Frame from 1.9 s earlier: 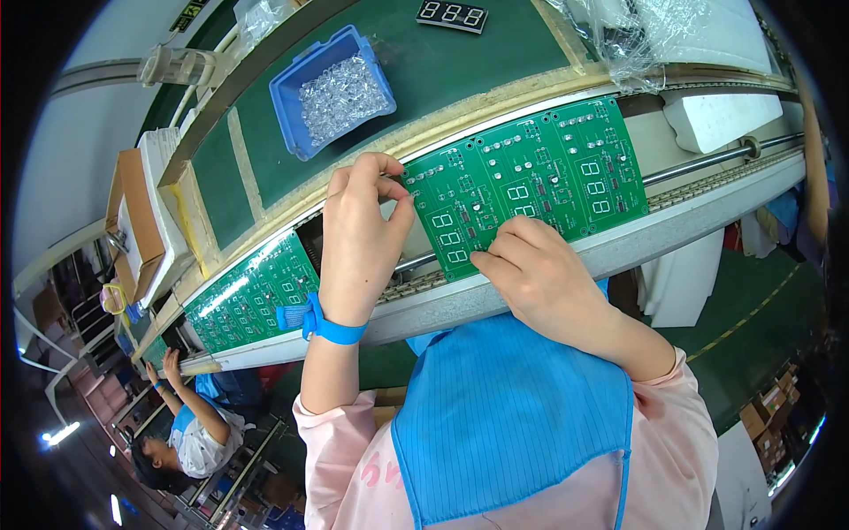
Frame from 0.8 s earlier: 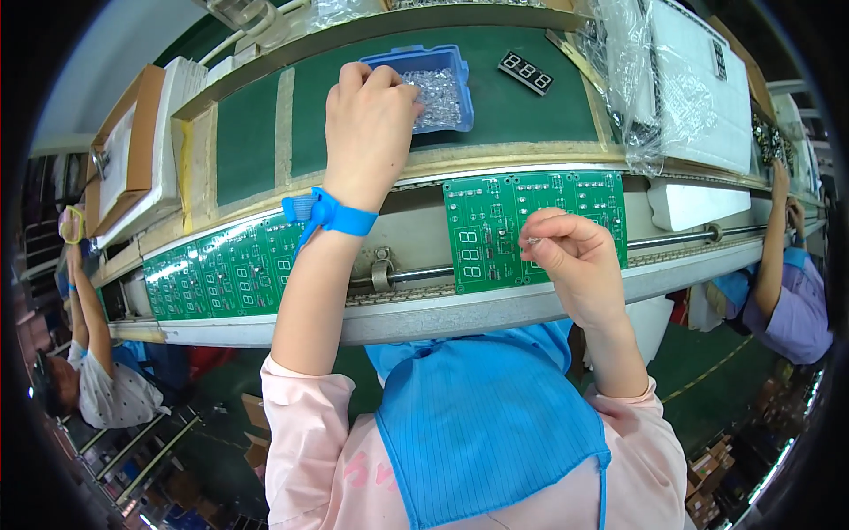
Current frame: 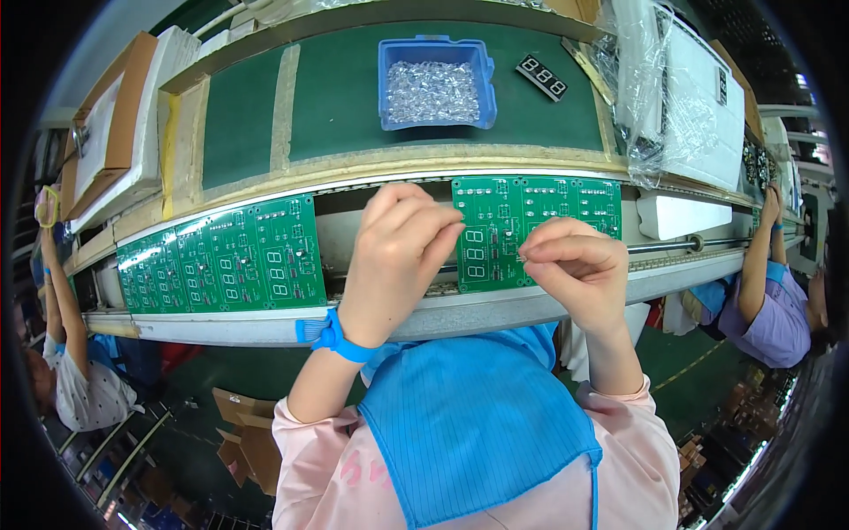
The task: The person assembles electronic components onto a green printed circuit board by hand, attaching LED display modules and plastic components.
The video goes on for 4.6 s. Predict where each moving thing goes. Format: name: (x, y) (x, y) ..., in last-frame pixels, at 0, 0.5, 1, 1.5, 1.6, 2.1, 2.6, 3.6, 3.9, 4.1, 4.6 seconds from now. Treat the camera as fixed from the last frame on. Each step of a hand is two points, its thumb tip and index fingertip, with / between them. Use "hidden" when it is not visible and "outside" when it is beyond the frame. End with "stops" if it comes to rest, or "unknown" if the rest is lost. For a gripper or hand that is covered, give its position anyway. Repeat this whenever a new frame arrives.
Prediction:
small clear LED: (523, 260) (522, 221) (498, 215) (496, 214) (495, 215) (493, 214) hidden hidden hidden hidden hidden
small clear LED: (463, 221) (460, 240) (454, 215) (458, 220) (459, 221) (454, 225) (454, 232) (473, 216) hidden hidden hidden
left hand: (451, 227)/(455, 218) (451, 245)/(448, 235) (443, 239)/(452, 217) (439, 240)/(453, 222) (440, 239)/(454, 222) (440, 232)/(446, 224) (441, 238)/(444, 230) (460, 223)/(466, 210) (470, 220)/(487, 200) (469, 217)/(481, 203) (450, 217)/(446, 200)
right hand: (528, 268)/(525, 254) (528, 231)/(523, 220) (509, 219)/(505, 200) (507, 217)/(507, 207) (507, 218)/(508, 208) (507, 217)/(507, 210) (503, 220)/(501, 216) (512, 204)/(516, 194) (473, 104)/(471, 94) (453, 112)/(451, 105) (449, 97)/(447, 87)

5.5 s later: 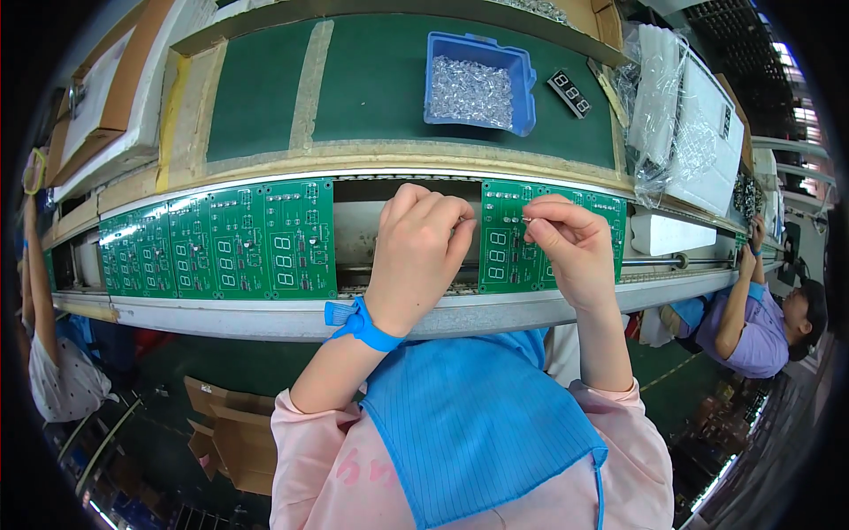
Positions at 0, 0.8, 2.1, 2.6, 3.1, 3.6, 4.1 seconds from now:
three-digit LED display module: (569, 93) (569, 93) (569, 93) (597, 119) (605, 260) (596, 257) (598, 255)
small clear LED: (527, 220) (500, 217) hidden hidden hidden hidden hidden
left hand: (464, 224)/(465, 218) (469, 230)/(468, 223) (464, 230)/(464, 224) (499, 252)/(510, 242) (556, 330)/(570, 287) stops
right hand: (530, 227)/(522, 210) (508, 223)/(511, 210) (515, 211)/(518, 194) (597, 140)/(602, 114) (599, 278)/(608, 266) (583, 273)/(597, 261) (584, 272)/(598, 259)

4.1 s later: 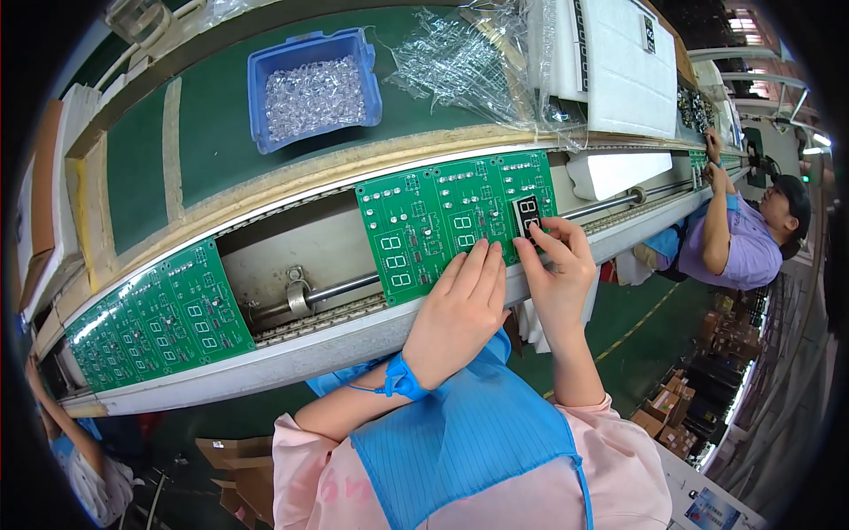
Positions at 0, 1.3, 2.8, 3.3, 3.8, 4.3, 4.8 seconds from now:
three-digit LED display module: (529, 220) (529, 224) (471, 243) stops
left hand: (498, 315)/(499, 261) (503, 311)/(500, 260) (453, 272)/(471, 223) stops
right hand: (519, 242)/(531, 225) (538, 252)/(533, 218) (500, 273)/(508, 249) stops

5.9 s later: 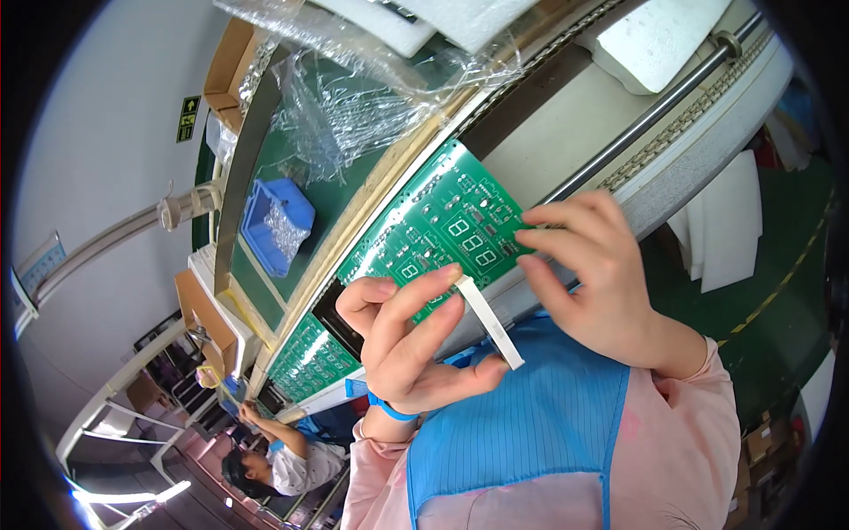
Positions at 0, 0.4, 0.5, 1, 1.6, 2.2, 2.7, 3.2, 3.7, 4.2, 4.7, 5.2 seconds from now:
three-digit LED display module: (490, 322) (466, 380) (466, 386) (456, 416) (455, 404) (483, 354) (468, 253) (466, 249) (471, 245) stops
left hand: (516, 356)/(461, 295) (504, 395)/(453, 370) (500, 406)/(447, 376) (492, 434)/(444, 405) (488, 418)/(457, 395) (498, 373)/(472, 341) (474, 284)/(458, 238) (473, 283)/(458, 241) (482, 281)/(463, 240) (452, 305)/(424, 258) (399, 319)/(366, 299) (401, 312)/(370, 294)
right hand: (532, 259)/(530, 243) (511, 372)/(501, 363) (505, 385)/(494, 378) (487, 416)/(485, 414) (488, 418)/(489, 407) (510, 353)/(512, 354) (537, 246)/(535, 230) (534, 247)/(532, 235) (538, 245)/(537, 234) (555, 229)/(553, 224) (568, 1)/outside unknown

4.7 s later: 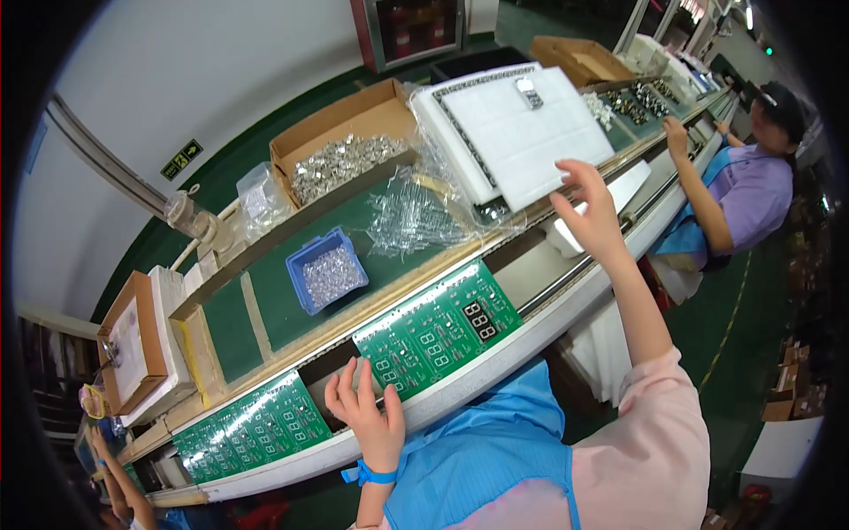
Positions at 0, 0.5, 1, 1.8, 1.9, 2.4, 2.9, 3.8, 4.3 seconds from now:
three-digit LED display module: (529, 93) (525, 89) (524, 84) (526, 157) (526, 171) (520, 263) (462, 328) (419, 355) (421, 355)
white foam sheet: (527, 132) (527, 132) (527, 132) (540, 131) (561, 126) (685, 283) hidden hidden hidden
left hand: (387, 393)/(367, 365) (389, 388)/(369, 364) (389, 388)/(372, 366) (382, 388)/(367, 365) (382, 387)/(368, 364) (391, 394)/(380, 373) (396, 392)/(384, 370) (401, 387)/(396, 375) (402, 387)/(396, 374)
right hand: (555, 197)/(557, 165) (513, 92)/(531, 90) (519, 87)/(538, 89) (529, 149)/(520, 142) (532, 158)/(523, 149) (525, 256)/(504, 229) (496, 340)/(465, 286) (464, 361)/(443, 343) (468, 358)/(448, 341)

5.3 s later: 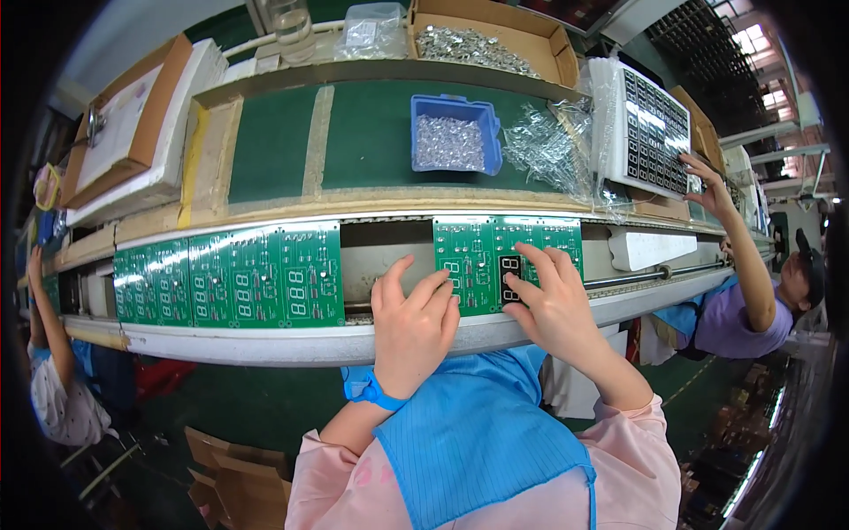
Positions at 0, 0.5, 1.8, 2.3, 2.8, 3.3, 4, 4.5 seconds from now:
green printed circuit board panel: (508, 265) (508, 265) (508, 265) (508, 265) (508, 265) (508, 265) (614, 256) (656, 248)
three-digit LED display module: (558, 274) (558, 274) (558, 274) (558, 274) (558, 274) (558, 274) (654, 272) (684, 261)
three-digit LED display module: (511, 281) (503, 278) (480, 283) (480, 283) (485, 283) (487, 283) (610, 266) (661, 254)
left hand: (449, 302)/(448, 286) (490, 311)/(505, 274) (467, 307)/(485, 271) (468, 307)/(487, 271) (471, 307)/(489, 272) (484, 311)/(490, 268) (276, 249)/(269, 220) (186, 271)/(159, 266)
right hand: (517, 306)/(515, 277) (520, 324)/(524, 300) (499, 338)/(503, 307) (500, 338)/(504, 308) (498, 338)/(502, 308) (494, 330)/(499, 307) (613, 271)/(616, 268) (654, 245)/(676, 247)

